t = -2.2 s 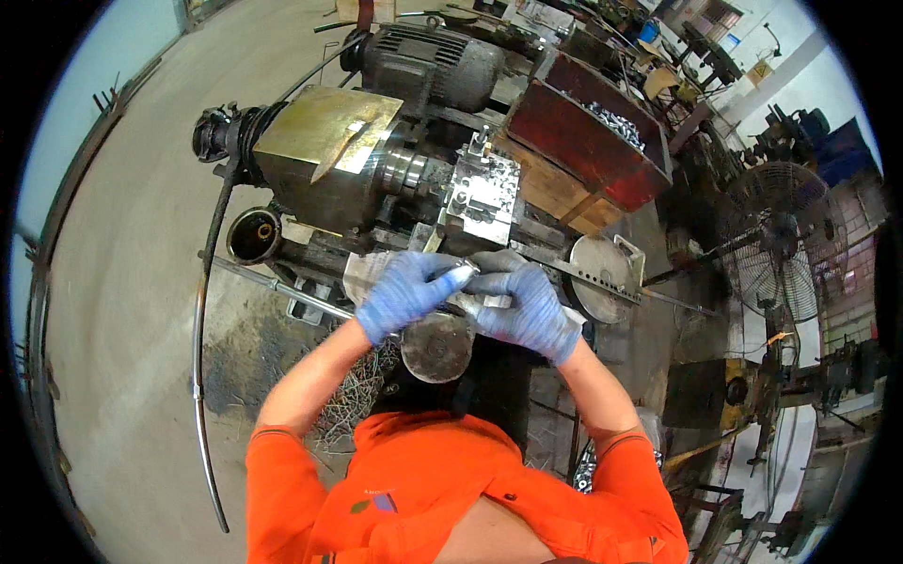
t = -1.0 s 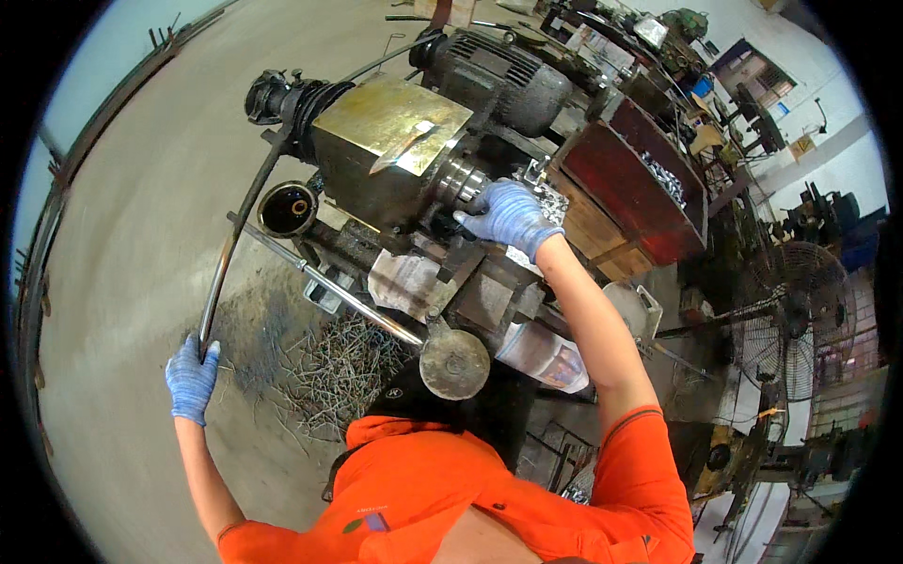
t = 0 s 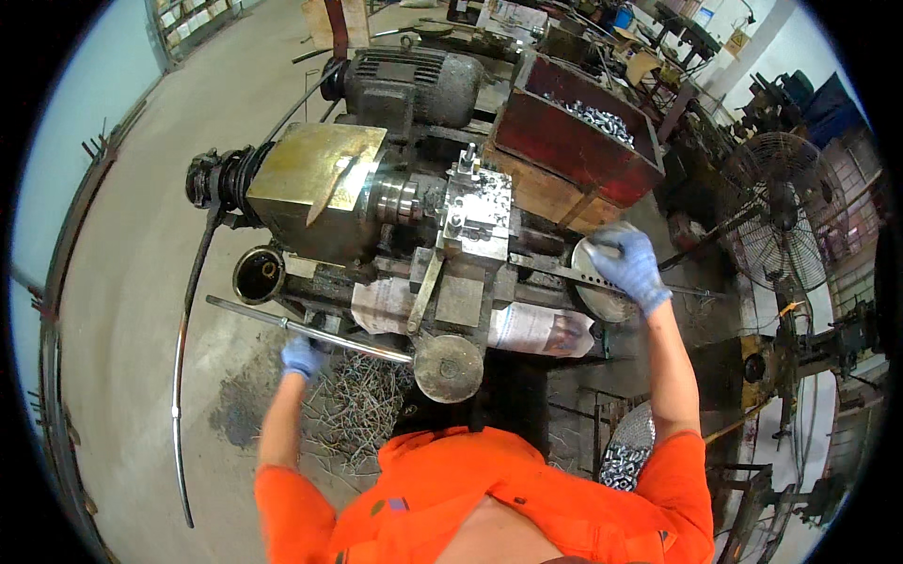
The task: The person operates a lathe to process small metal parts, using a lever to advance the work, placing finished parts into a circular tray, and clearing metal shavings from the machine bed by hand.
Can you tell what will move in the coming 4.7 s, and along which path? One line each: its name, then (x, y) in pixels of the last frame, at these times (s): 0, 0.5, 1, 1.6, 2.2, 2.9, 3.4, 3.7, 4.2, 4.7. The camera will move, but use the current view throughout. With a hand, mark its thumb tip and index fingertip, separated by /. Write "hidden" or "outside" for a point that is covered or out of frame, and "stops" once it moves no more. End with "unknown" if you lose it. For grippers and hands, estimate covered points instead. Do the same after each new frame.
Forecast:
steel feed lever on round disc: (694, 293) (683, 296) (681, 338) (659, 378) (656, 376) (654, 377) (652, 377) (651, 378) (651, 377) (648, 385)
left hand: (314, 343)/(305, 340) (265, 331)/(259, 325) (283, 277)/(276, 279) (291, 275)/(283, 277) (291, 275)/(283, 276) (290, 275)/(282, 277) (290, 274)/(282, 277) (290, 274)/(281, 279) (291, 274)/(282, 276) (284, 279)/(273, 279)
right hand: (588, 247)/(596, 242) (666, 293)/(677, 278) (665, 339)/(679, 331) (671, 439)/(680, 440) (667, 440)/(678, 442) (666, 442)/(676, 444) (664, 445)/(674, 446) (663, 446)/(674, 446) stops

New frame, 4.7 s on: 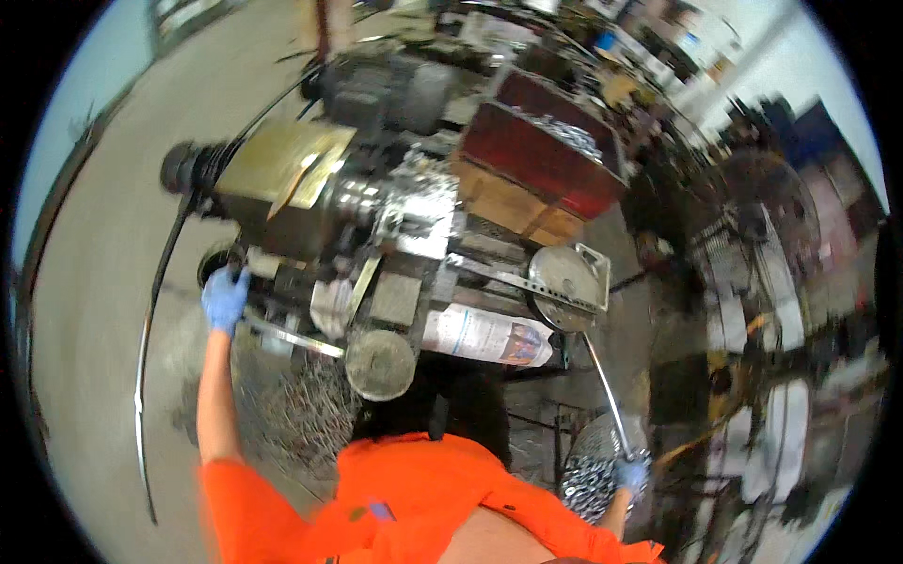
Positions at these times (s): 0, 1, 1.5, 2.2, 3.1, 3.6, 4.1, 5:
long curved steel lever: (145, 336) (145, 336) (145, 336) (145, 336) (145, 336) (145, 336) (145, 336) (173, 322)
steel feed lever on round disc: (608, 393) (619, 413) (606, 405) (608, 393) (647, 303) stops
straight steel lever with round hub: (262, 326) (286, 332) (258, 323) stops
left hand: (246, 268)/(237, 268) (234, 259)/(231, 253) (243, 269)/(235, 267) (239, 271)/(234, 273) (194, 309)/(193, 306) (279, 338)/(275, 337) (261, 337)/(255, 337) (187, 359)/(177, 377)
right hand: (621, 459)/(634, 462) (607, 450)/(614, 456) (612, 467)/(623, 469) (603, 427)/(623, 426) (610, 330)/(633, 319) (589, 377)/(597, 376) (582, 311)/(590, 308) (347, 219)/(365, 201)

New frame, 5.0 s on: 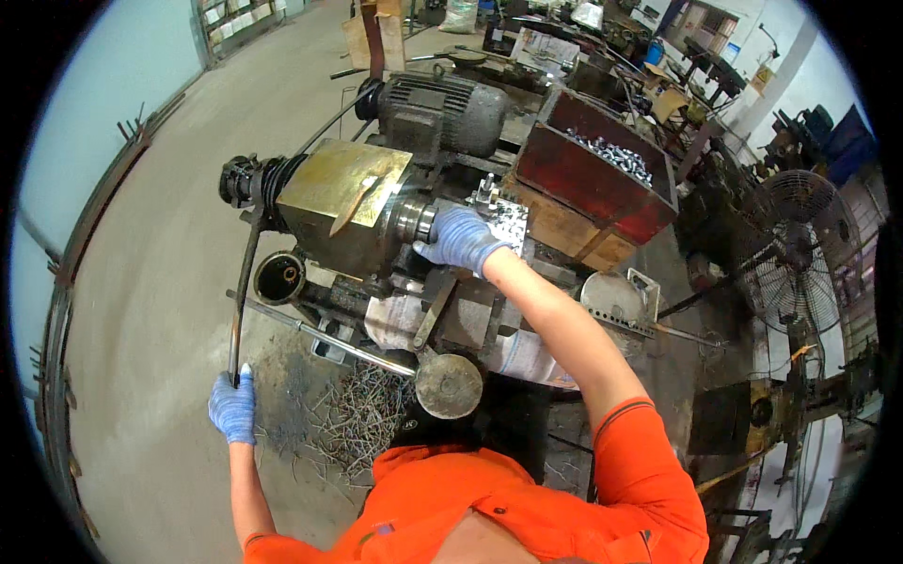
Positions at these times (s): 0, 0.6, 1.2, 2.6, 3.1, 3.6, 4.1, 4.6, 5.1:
long curved steel lever: (236, 331) (255, 311) stops
straight steel lever with round hub: (319, 334) (319, 334) (319, 334) (308, 341) (302, 337) (300, 334) (299, 335) (306, 337) (306, 337)
wooden-handled brush: (354, 203) (354, 203) (440, 238) (330, 199) stops
small shiny metal part: (437, 226) (614, 148) hidden hidden hidden hidden hidden hidden hidden
small shiny metal part: hidden hidden hidden hidden hidden hidden (622, 460) (555, 359) (507, 335)
left hand: (247, 367)/(233, 382) (312, 248)/(284, 216) (430, 257)/(427, 241) (331, 303)/(315, 325) (328, 302)/(315, 321) (330, 301)/(319, 319) (333, 301)/(326, 314) (518, 342)/(507, 330) (512, 335)/(498, 343)
right hand: (416, 246)/(432, 230) (595, 172)/(613, 149) (601, 340)/(611, 324) (630, 481)/(634, 481) (621, 472)/(632, 476) (611, 458)/(620, 465) (623, 455)/(630, 462) (549, 402)/(559, 373) (497, 372)/(501, 350)

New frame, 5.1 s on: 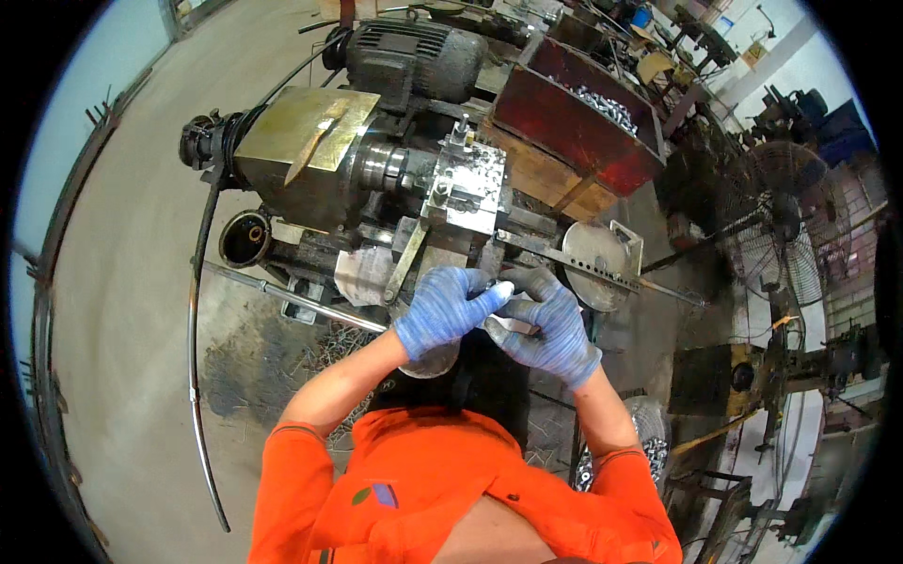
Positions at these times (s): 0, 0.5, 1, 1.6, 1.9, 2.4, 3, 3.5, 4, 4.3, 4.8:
long curved steel lever: (193, 317) (193, 317) (193, 309) (190, 317) (175, 313) (147, 280) (158, 316) stops
steel feed lever on round disc: (670, 292) (670, 292) (670, 292) (670, 292) (670, 292) (670, 292) (670, 291) (671, 300) (645, 365) (645, 375) (642, 373)
straight steel lever with round hub: (293, 296) (293, 296) (293, 296) (293, 296) (293, 296) (293, 296) (293, 296) (282, 293) stops
small shiny metal part: (501, 290) (437, 251) (418, 174) (412, 173) (418, 175) (422, 168) (411, 172) (411, 172) (411, 172) hidden hidden
left hand: (507, 290)/(491, 298) (414, 242)/(414, 243) (193, 339)/(184, 333) (206, 375)/(192, 369) (177, 364)/(169, 359) (160, 300)/(155, 294) (283, 298)/(278, 296) (218, 271)/(216, 270) (264, 243)/(257, 244) stops
right hand: (491, 329)/(496, 306) (439, 292)/(439, 269) (398, 198)/(426, 185) (396, 200)/(416, 177) (398, 200)/(423, 184) (410, 189)/(427, 181) (635, 277)/(642, 274) (654, 302)/(666, 297) (658, 421)/(667, 424) (654, 441)/(661, 446) (651, 442)/(659, 445)

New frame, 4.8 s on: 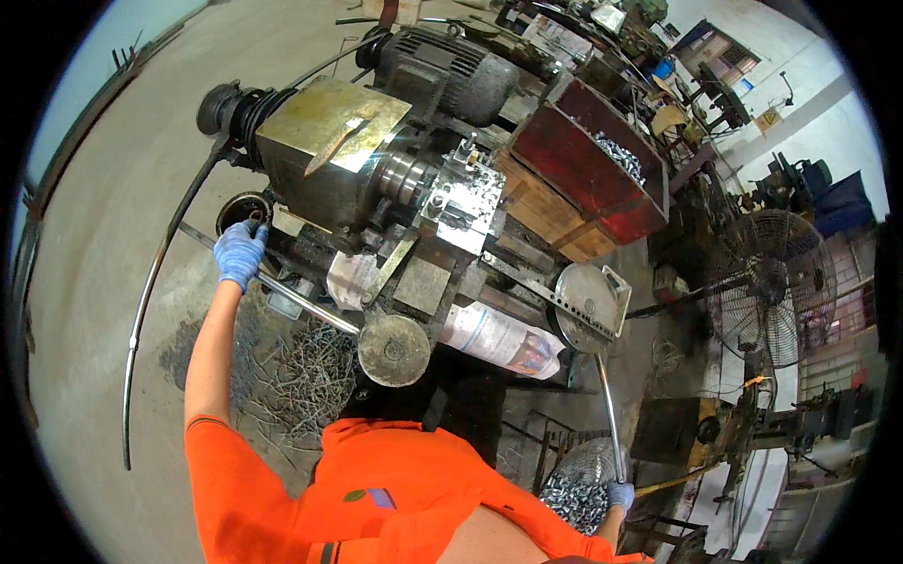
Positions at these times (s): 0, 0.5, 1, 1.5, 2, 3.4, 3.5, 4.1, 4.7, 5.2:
right hand: (612, 483)/(620, 487) (610, 484)/(619, 487) (607, 484)/(616, 487) (606, 488)/(615, 490) (605, 487)/(616, 490) (601, 488)/(613, 493) (598, 489)/(613, 494) (596, 488)/(615, 491) (595, 491)/(608, 497) (594, 475)/(606, 480)

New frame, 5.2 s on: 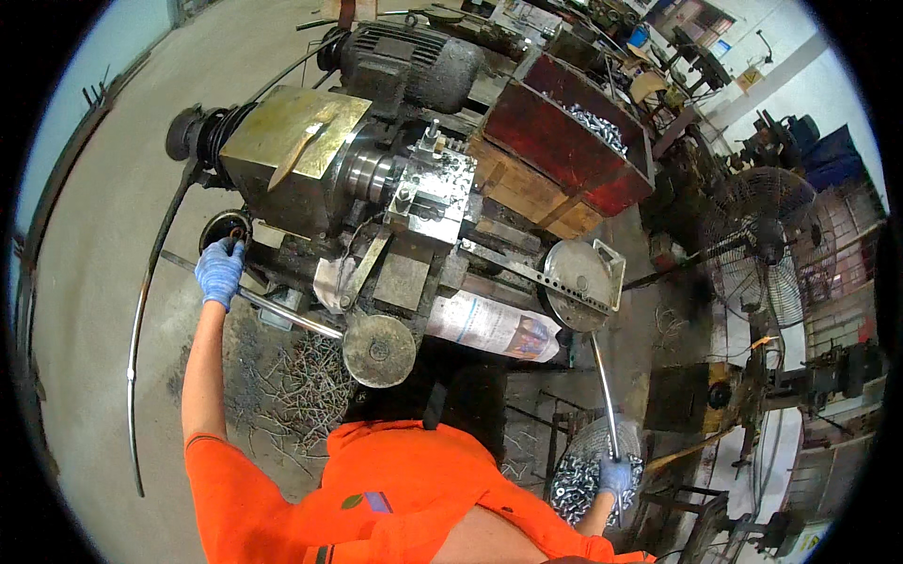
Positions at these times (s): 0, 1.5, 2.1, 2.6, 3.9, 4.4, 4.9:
long curved steel lever: (140, 310) (140, 310) (140, 310) (140, 310) (133, 312) (176, 326) (171, 306)
steel feed lever on round disc: (607, 393) (625, 317) stops
small shiny metal part: hidden (398, 180) (398, 180) (398, 180) (419, 170) (415, 165) (403, 180)
left hand: (241, 242)/(233, 242) (283, 296)/(275, 302) (307, 279)/(296, 270) (299, 349)/(293, 351) (124, 309)/(129, 327) (176, 331)/(179, 355) (172, 336)/(171, 362)
right hand: (605, 456)/(618, 459) (577, 386)/(585, 387) (575, 390)/(580, 391) (567, 389)/(574, 390) (372, 188)/(398, 180) (371, 184)/(396, 177) (359, 187)/(396, 184)

